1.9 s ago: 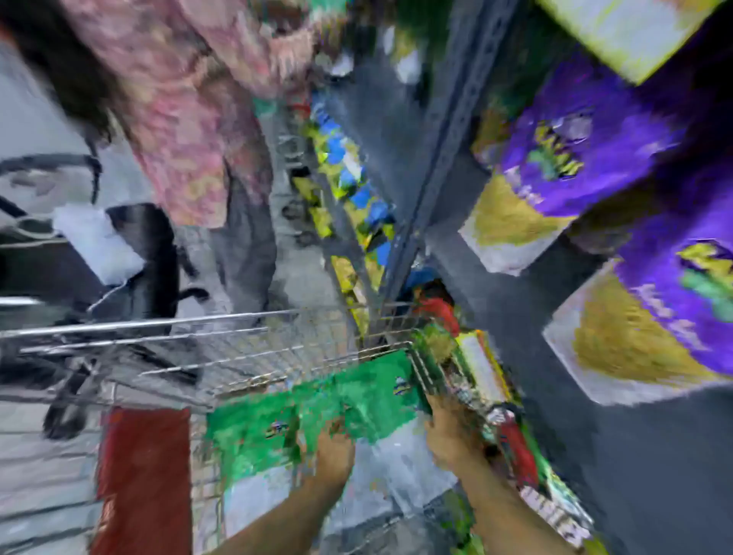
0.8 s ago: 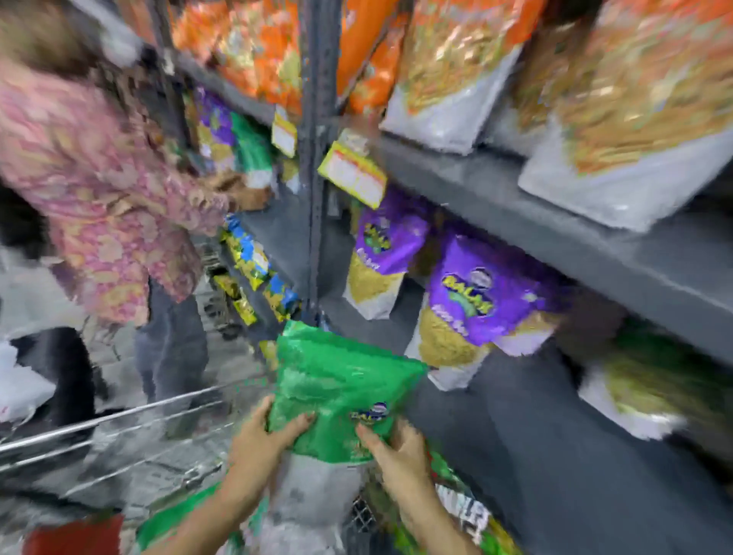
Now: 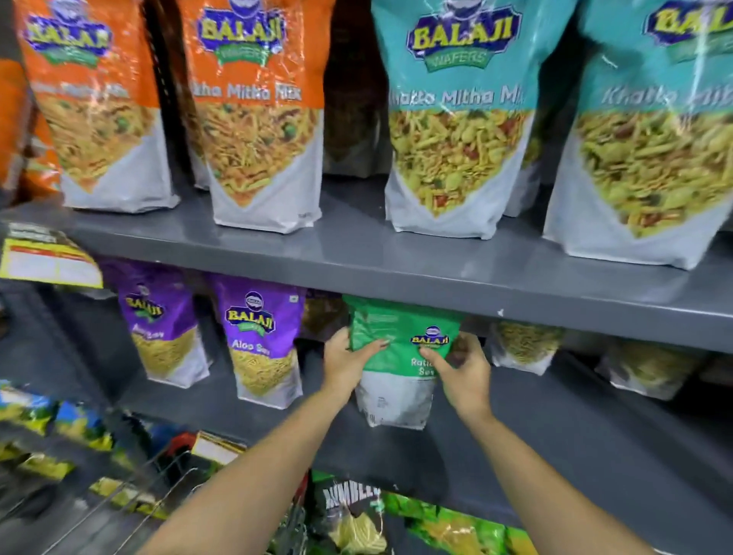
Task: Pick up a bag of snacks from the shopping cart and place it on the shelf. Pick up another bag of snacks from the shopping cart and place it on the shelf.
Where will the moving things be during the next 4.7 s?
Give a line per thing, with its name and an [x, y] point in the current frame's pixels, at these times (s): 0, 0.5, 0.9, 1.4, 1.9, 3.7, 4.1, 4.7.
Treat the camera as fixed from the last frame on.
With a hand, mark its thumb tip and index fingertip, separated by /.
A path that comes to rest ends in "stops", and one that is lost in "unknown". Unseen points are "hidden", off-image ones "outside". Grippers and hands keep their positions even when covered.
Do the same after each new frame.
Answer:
green Balaji Ratlami Sev bag: [399, 360] [408, 362] [409, 361] [398, 363] [395, 345] hidden [393, 351] [393, 351]
green Balaji Ratlami Sev bag: [187, 518] [187, 518] [187, 518] [187, 518] [187, 518] outside outside [520, 393]
left hand: [385, 350]/[377, 335] [364, 351]/[368, 364] [380, 387]/[377, 380] [375, 388]/[364, 395] [362, 355]/[370, 356] outside outside [489, 425]/[438, 398]
right hand: [424, 357]/[442, 343] [448, 372]/[420, 378] [431, 370]/[415, 372] [432, 335]/[418, 338] [434, 365]/[424, 360] outside unknown

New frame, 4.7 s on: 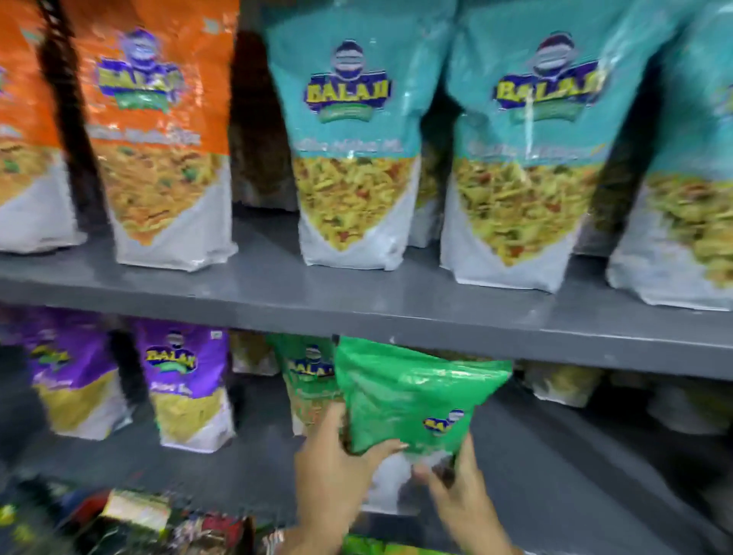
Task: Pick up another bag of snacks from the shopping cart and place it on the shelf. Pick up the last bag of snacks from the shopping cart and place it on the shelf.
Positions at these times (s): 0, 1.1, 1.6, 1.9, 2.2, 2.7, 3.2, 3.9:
green Balaji Ratlami Sev bag: [407, 418] [445, 404] [447, 403] [444, 404] [437, 394] [435, 393] [427, 397] [427, 397]
left hand: [403, 450]/[358, 427] [407, 402]/[385, 394] [448, 426]/[411, 421] [419, 409]/[415, 407] [393, 392]/[407, 392] [383, 390]/[391, 387] outside outside

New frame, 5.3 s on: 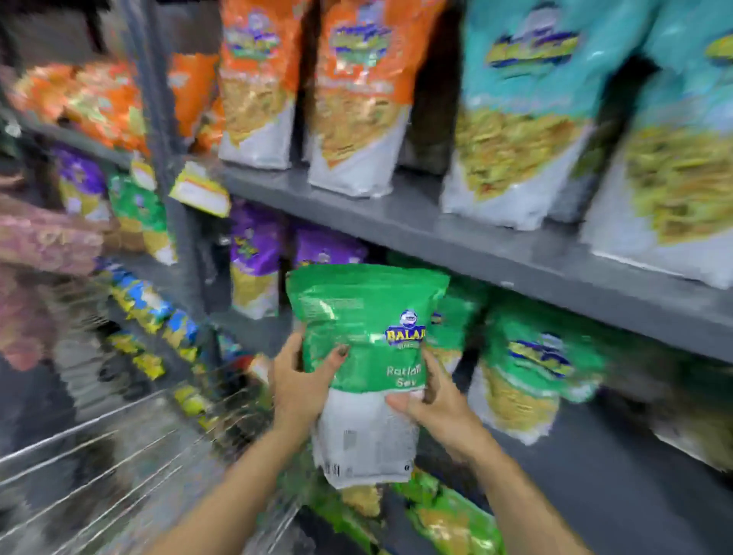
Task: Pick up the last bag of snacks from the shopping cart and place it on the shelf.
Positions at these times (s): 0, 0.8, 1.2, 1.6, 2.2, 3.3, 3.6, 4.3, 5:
green Balaji Ratlami Sev bag: [366, 372] [714, 459] [693, 457] [695, 465] [682, 461] [662, 444] [666, 444] outside outside
left hand: [342, 345]/[329, 338] [724, 420]/[657, 393] [664, 443]/[620, 429] [630, 429]/[621, 429] [669, 438]/[627, 421] [623, 417]/[609, 403] [692, 514]/[632, 425] outside/[726, 488] [522, 429]/[492, 372]
right hand: [381, 407]/[394, 362] [728, 486]/outside outside outside/[702, 484] [690, 471]/[656, 457] outside outside outside [531, 412]/[563, 384]

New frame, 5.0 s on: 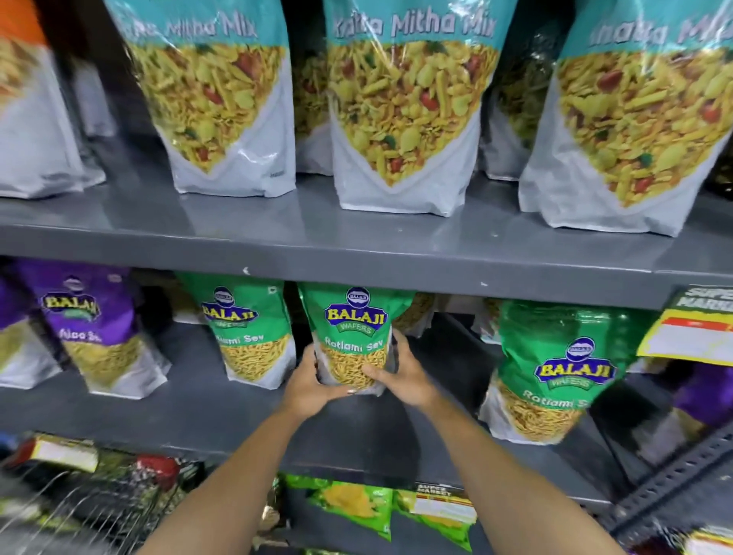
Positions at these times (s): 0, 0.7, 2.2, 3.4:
green Balaji Ratlami Sev bag: [243, 328] [243, 328] [273, 335] [261, 339]
green Balaji Ratlami Sev bag: [354, 336] [411, 351] [425, 348] [407, 351]
left hand: [359, 392]/[325, 345] [407, 414]/[375, 370] [272, 400]/[249, 365] [389, 410]/[370, 361]
right hand: [362, 372]/[387, 331] [419, 393]/[436, 350] [285, 383]/[305, 360] [410, 404]/[417, 384]

